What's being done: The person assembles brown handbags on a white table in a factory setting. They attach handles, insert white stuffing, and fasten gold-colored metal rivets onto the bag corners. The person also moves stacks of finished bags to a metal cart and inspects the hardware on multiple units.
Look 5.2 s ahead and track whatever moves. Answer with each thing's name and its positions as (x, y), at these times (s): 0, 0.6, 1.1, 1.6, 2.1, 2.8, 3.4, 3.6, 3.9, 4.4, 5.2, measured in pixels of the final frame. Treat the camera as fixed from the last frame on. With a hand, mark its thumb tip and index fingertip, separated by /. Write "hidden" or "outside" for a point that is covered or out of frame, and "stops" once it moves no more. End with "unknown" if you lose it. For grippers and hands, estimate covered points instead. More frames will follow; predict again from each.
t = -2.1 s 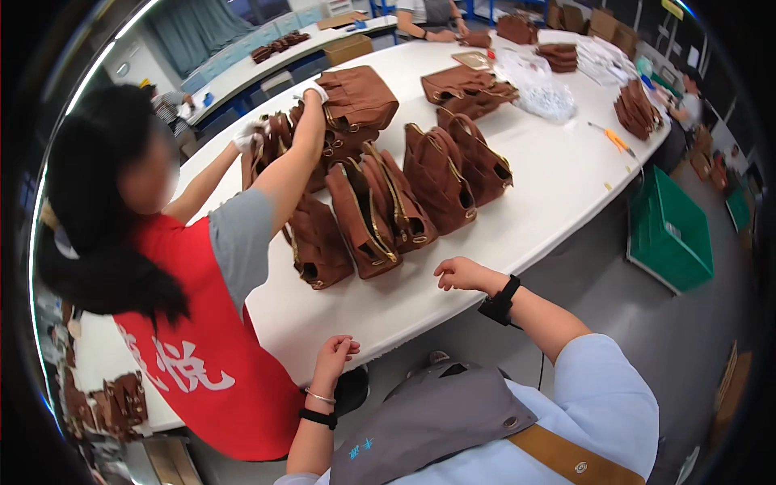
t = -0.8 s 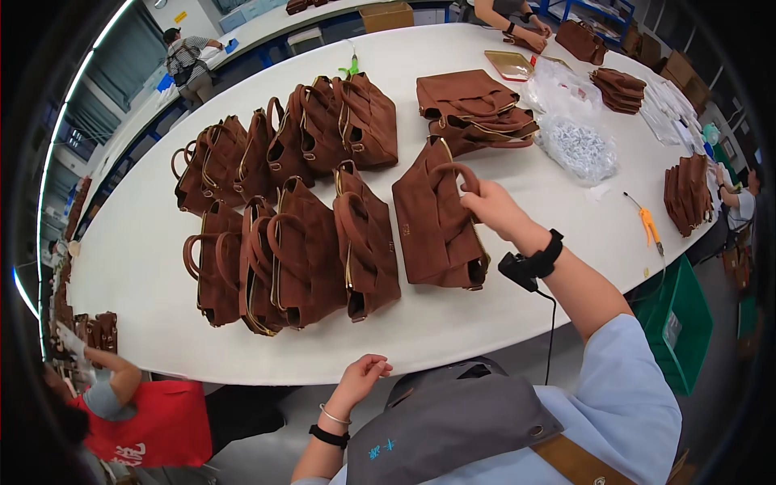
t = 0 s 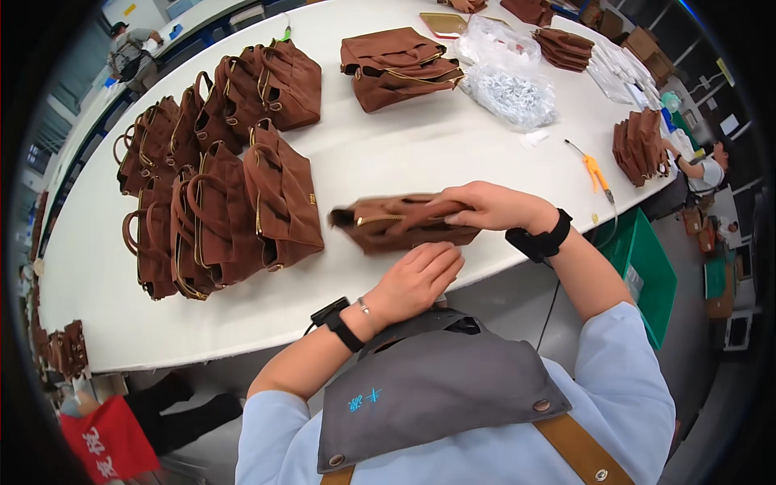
brown handbag with gold hardware: (398, 223) (416, 227) (431, 185) (292, 250) (308, 252) (359, 254) (348, 250) (384, 249) (395, 249) (326, 262) (333, 294)
left hand: (446, 277)/(456, 253) (432, 230)/(416, 194) (403, 212)/(386, 213) (274, 317)/(254, 290) (302, 311)/(287, 305) (317, 308)/(308, 292) (330, 313)/(310, 293) (348, 320)/(290, 296) (346, 322)/(286, 308) (272, 335)/(276, 303) (283, 323)/(284, 298)
right hand: (454, 223)/(439, 208) (513, 195)/(505, 191) (514, 170)/(507, 170) (437, 200)/(427, 181) (463, 219)/(456, 201) (535, 201)/(518, 215) (486, 184)/(481, 169) (499, 172)/(486, 172) (495, 167)/(489, 172) (504, 210)/(503, 205) (499, 228)/(496, 229)

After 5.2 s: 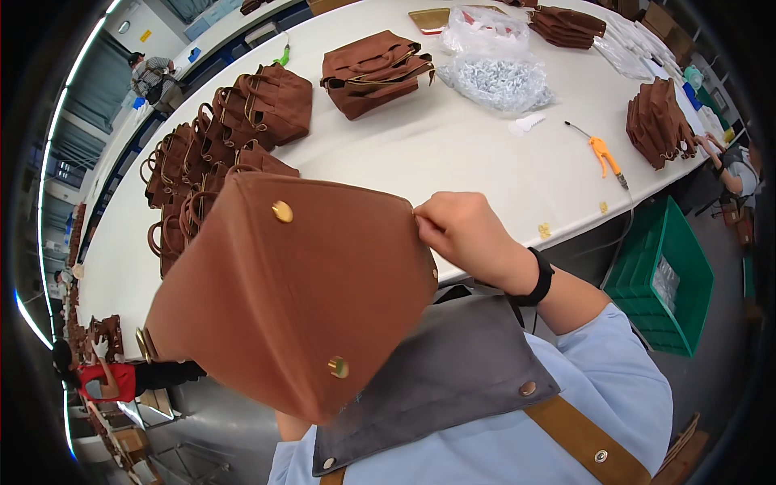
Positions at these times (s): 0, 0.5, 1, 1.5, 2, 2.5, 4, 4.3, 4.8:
brown handbag with gold hardware: (297, 285) (283, 238) (293, 223) (390, 133) (393, 137) (374, 42) stops
brown handbag with gold hardware: (280, 104) (280, 104) (280, 104) (280, 104) (280, 104) (280, 104) (280, 104) (282, 102) (358, 112)
brown handbag with gold zipper: (378, 90) (378, 90) (378, 90) (378, 90) (378, 90) (384, 91) (378, 24) stops
left hand: (243, 303)/(249, 285) (243, 295)/(236, 279) (244, 269)/(245, 255) (367, 128)/(368, 119) (394, 123)/(396, 97) (394, 169)/(399, 150) (372, 67)/(356, 58) (258, 83)/(242, 84) (321, 85)/(321, 81)
right hand: (419, 221)/(421, 222) (440, 251)/(431, 248) (471, 280)/(467, 275) (551, 235)/(555, 234) (542, 214)/(535, 201) (404, 68)/(389, 60) (437, 83)/(429, 81) (446, 89)/(439, 87) (441, 92)/(426, 82)

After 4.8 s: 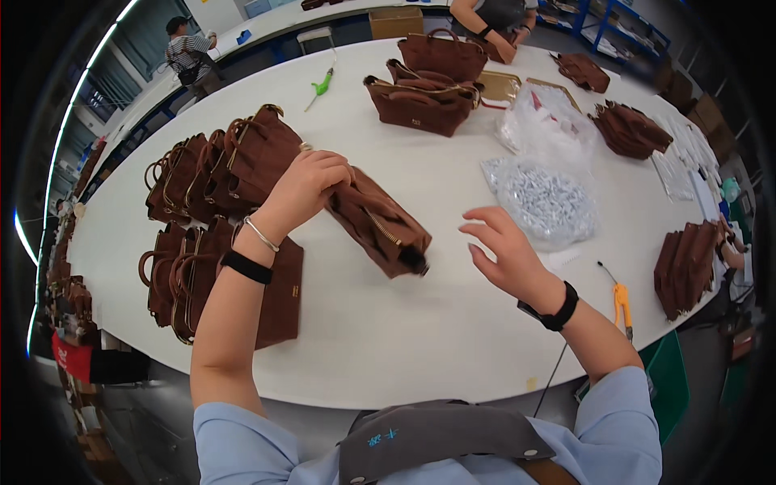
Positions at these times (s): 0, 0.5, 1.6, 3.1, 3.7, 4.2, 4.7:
brown handbag with gold hardware: (376, 222) (397, 327) (380, 320) (398, 348) (429, 367) (368, 346) (357, 343)
left hand: (338, 187)/(338, 186) (405, 370)/(418, 351) (331, 339)/(330, 316) (344, 384)/(342, 332) (356, 416)/(329, 381) (317, 383)/(315, 359) (283, 384)/(297, 342)
right hand: (477, 248)/(465, 233) (426, 318)/(414, 300) (477, 400)/(482, 383) (518, 398)/(521, 394) (513, 389)/(503, 385) (532, 368)/(520, 377) (486, 424)/(487, 427)

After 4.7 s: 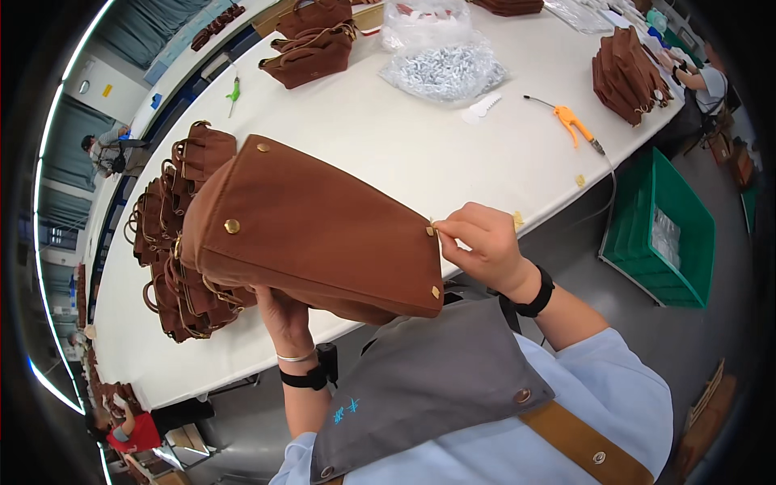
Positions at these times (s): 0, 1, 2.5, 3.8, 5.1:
brown handbag with gold hardware: (315, 236) (315, 229) (309, 200) (326, 105) (298, 87)
brown handbag with gold hardware: (235, 259) (235, 259) (235, 259) (235, 259) (322, 255)
left hand: (252, 281)/(261, 252) (253, 279)/(260, 249) (243, 265)/(242, 236) (314, 93)/(307, 91) (284, 228)/(284, 225)
right hand: (443, 230)/(442, 228) (469, 206)/(463, 214) (450, 252)/(443, 242) (516, 235)/(514, 226) (364, 208)/(327, 189)

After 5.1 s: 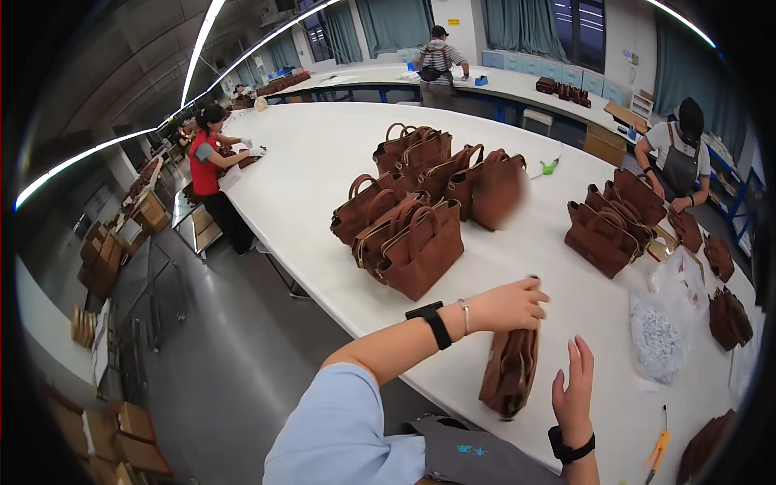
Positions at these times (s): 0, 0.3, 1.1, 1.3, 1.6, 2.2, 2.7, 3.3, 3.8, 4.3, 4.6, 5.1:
brown handbag with gold hardware: (512, 361) (497, 396) (501, 390) (508, 388) (507, 389) (538, 338) (538, 340) (538, 360) (537, 360) (538, 367) (537, 364) (520, 360)
left hand: (525, 324)/(526, 321) (532, 372)/(541, 370) (533, 395)/(543, 357) (541, 387)/(545, 355) (539, 381)/(533, 378) (481, 306)/(493, 304) (482, 315)/(494, 306) (487, 326)/(499, 321) (486, 323)/(505, 313) (490, 330)/(503, 317) (488, 329)/(502, 315) (470, 317)/(489, 313)
right hand: (566, 377)/(573, 346) (564, 370)/(557, 334) (532, 376)/(542, 365) (533, 379)/(544, 366) (549, 383)/(561, 368) (605, 374)/(614, 362) (605, 380)/(617, 368) (618, 395)/(631, 385) (632, 396)/(643, 391) (621, 379)/(629, 372) (617, 384)/(630, 374) (613, 405)/(618, 401)

